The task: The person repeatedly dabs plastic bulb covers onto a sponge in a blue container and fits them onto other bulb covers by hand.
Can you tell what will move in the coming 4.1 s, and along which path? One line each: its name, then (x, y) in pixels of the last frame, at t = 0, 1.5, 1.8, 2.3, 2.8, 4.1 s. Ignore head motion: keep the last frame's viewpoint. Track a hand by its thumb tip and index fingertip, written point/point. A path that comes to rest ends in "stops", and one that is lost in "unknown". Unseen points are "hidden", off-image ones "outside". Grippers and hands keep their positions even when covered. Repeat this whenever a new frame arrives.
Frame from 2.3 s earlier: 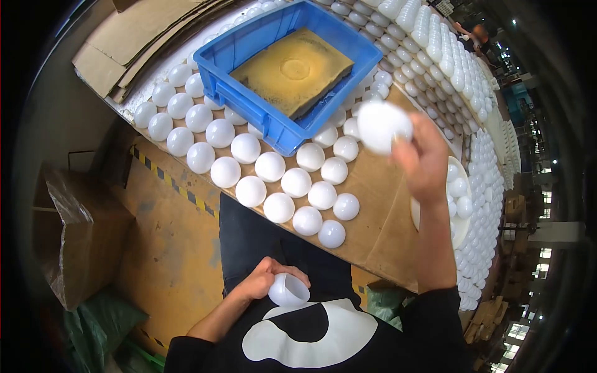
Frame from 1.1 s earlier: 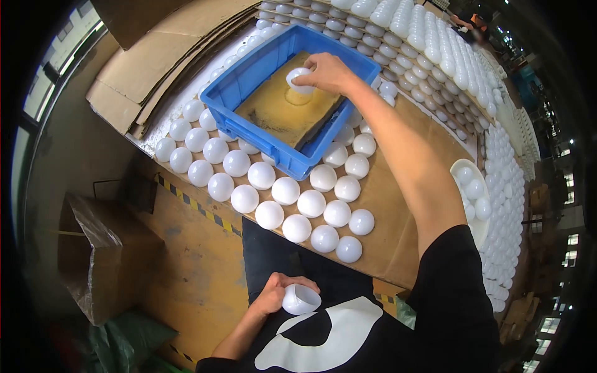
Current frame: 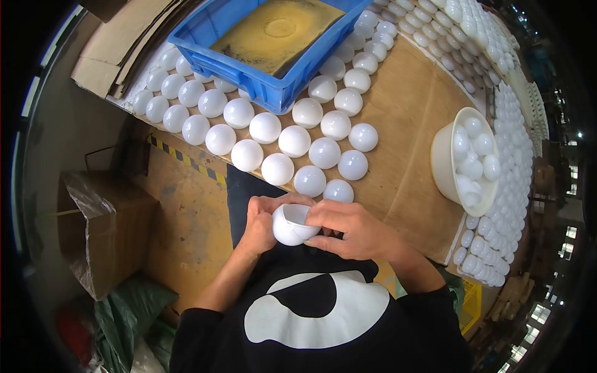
white plastic bulb cover: (299, 222) (277, 28) (279, 20) (386, 103) (376, 115) (375, 117)
white plastic bulb cover: (287, 228) (269, 231) (281, 243) (307, 248) (326, 233) (318, 188)
left hand: (280, 220)/(307, 210) (256, 230)/(278, 227) (268, 242)/(288, 239) (297, 246)/(318, 246) (320, 231)/(337, 230) (308, 190)/(323, 165)
right hand: (314, 243)/(311, 222) (273, 32)/(269, 16) (270, 18)/(277, 5) (386, 107)/(395, 90) (386, 118)/(394, 106) (347, 186)/(331, 162)

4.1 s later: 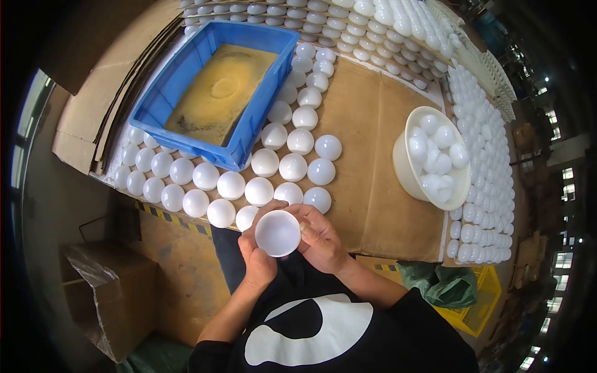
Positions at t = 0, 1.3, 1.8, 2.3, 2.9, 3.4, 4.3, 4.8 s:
white plastic bulb cover: (278, 233) (222, 85) (338, 107) (333, 127) stops
left hand: (262, 240)/(280, 212) (259, 276)/(272, 261) (271, 279)/(283, 267) (273, 280)/(285, 268) (276, 279)/(286, 268) (280, 276)/(288, 267) (280, 277)/(292, 267) (278, 280)/(292, 268)
right hand: (302, 227)/(284, 209) (216, 89)/(214, 70) (332, 108)/(340, 92) (341, 120)/(344, 115) (345, 123)/(348, 112) (423, 162)/(423, 133) (431, 159)/(447, 133) (441, 150)/(458, 131)

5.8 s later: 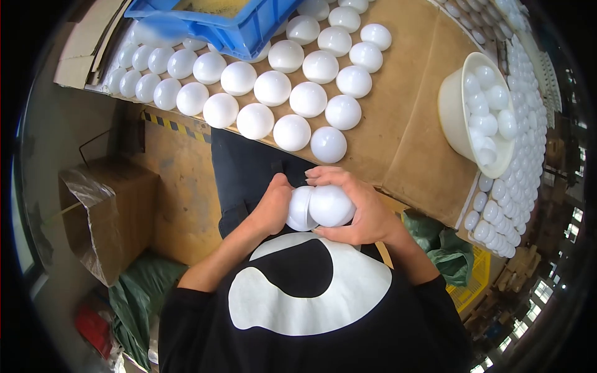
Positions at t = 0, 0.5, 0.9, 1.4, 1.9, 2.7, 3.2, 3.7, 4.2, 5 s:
white plastic bulb cover: (331, 205) (333, 213) (335, 209) (326, 209) (314, 208) (404, 130) outside outside outside (381, 16)
white plastic bulb cover: hidden hidden (323, 208) (319, 213) (304, 214) (279, 203) (267, 200) (236, 188) (259, 198) (272, 206)
white plastic bulb cover: (307, 208) (305, 225) (302, 213) hidden hidden (280, 220) (277, 213) (255, 203) (270, 212) (273, 217)
white plastic bulb cover: (297, 210) (295, 226) (294, 216) (295, 230) (285, 230) (279, 227) (274, 219) (253, 209) (267, 218) (271, 222)
left hand: (293, 203)/(292, 201) (288, 212)/(292, 216) (284, 204)/(296, 203) (299, 203)/(300, 202) (295, 202)/(300, 197) (263, 206)/(289, 200) (263, 200)/(288, 192) (242, 195)/(266, 186) (254, 201)/(280, 191) (260, 208)/(285, 199)
right hand: (320, 227)/(318, 181) (322, 239)/(317, 197) (320, 236)/(321, 180) (320, 237)/(313, 189) (305, 235)/(313, 193) (402, 143)/(413, 118) outside outside outside (380, 5)/outside

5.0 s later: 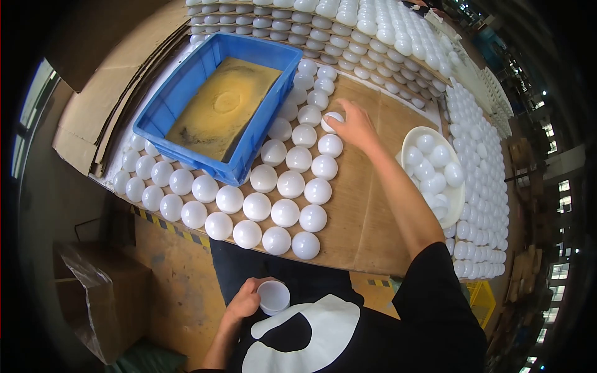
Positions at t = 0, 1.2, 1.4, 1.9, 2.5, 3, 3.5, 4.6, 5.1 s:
white plastic bulb cover: (273, 296) (231, 94) (234, 96) (228, 101) (348, 92) (337, 107) stops
white plastic bulb cover: (272, 304) (276, 296) (276, 295) (275, 296) (268, 299) (250, 291) (268, 219) (236, 101) (279, 59)
white plastic bulb cover: (271, 308) (252, 301) (252, 300) (261, 299) (266, 298) (246, 290) (237, 247) (226, 276) (246, 279)
left hand: (262, 299)/(279, 290) (249, 298)/(266, 289) (248, 295)/(265, 288) (253, 296)/(270, 288) (257, 295)/(275, 287) (228, 283)/(250, 275) (231, 259)/(231, 240) (218, 276)/(222, 278) (231, 278)/(233, 282)
right hand: (328, 123)/(336, 106) (212, 83)/(222, 88) (214, 93)/(222, 82) (219, 108)/(224, 91) (342, 89)/(353, 79) (335, 102)/(345, 92) (262, 252)/(253, 209) (221, 110)/(217, 92) (263, 56)/(272, 48)

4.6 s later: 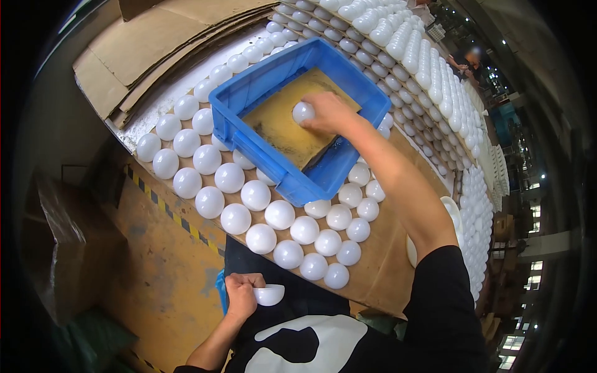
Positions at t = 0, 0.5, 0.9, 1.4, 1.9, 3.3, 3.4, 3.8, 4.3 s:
white plastic bulb cover: (303, 113) (365, 96) (395, 142) stops
white plastic bulb cover: (269, 295) (286, 302) (303, 295) (307, 270) (347, 251) (415, 105) (421, 117) (398, 132) (397, 134)
left hand: (252, 291)/(256, 294) (273, 297)/(274, 301) (296, 286)/(292, 293) (304, 261)/(294, 274) (346, 293)/(339, 262) (292, 305)/(299, 292) (305, 301)/(308, 292) (348, 283)/(329, 283) (330, 304)/(327, 296)
right hand: (305, 123)/(304, 102) (385, 102)/(383, 92) (403, 142)/(412, 137) (403, 143)/(408, 137) (356, 279)/(353, 208) (418, 108)/(415, 97) (421, 119)/(423, 113) (397, 132)/(405, 126) (413, 160)/(412, 160)

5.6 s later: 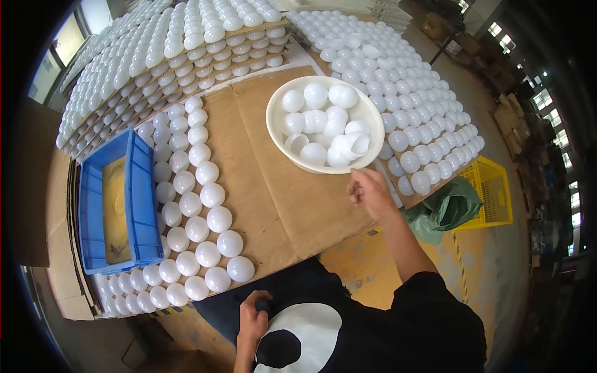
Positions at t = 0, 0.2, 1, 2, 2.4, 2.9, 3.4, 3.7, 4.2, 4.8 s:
stack of nested white bulb covers: (349, 147) (347, 148) (316, 189) (261, 313) (258, 316) (258, 318) (259, 320) (263, 320) (263, 321) (259, 306)
left hand: (262, 313)/(268, 297) (265, 313)/(273, 297) (245, 304)/(242, 270) (223, 318)/(237, 303) (216, 319)/(244, 309) (213, 319)/(238, 303) (214, 321)/(242, 309) (214, 321)/(240, 308) (217, 320)/(235, 307) (210, 310)/(227, 292)
right hand: (360, 166)/(355, 179) (356, 145)/(359, 136) (297, 202)/(284, 184) (249, 325)/(245, 310) (260, 336)/(251, 309) (267, 325)/(258, 309) (270, 312)/(259, 307) (271, 315)/(262, 307) (274, 312)/(254, 308) (259, 310)/(248, 301)

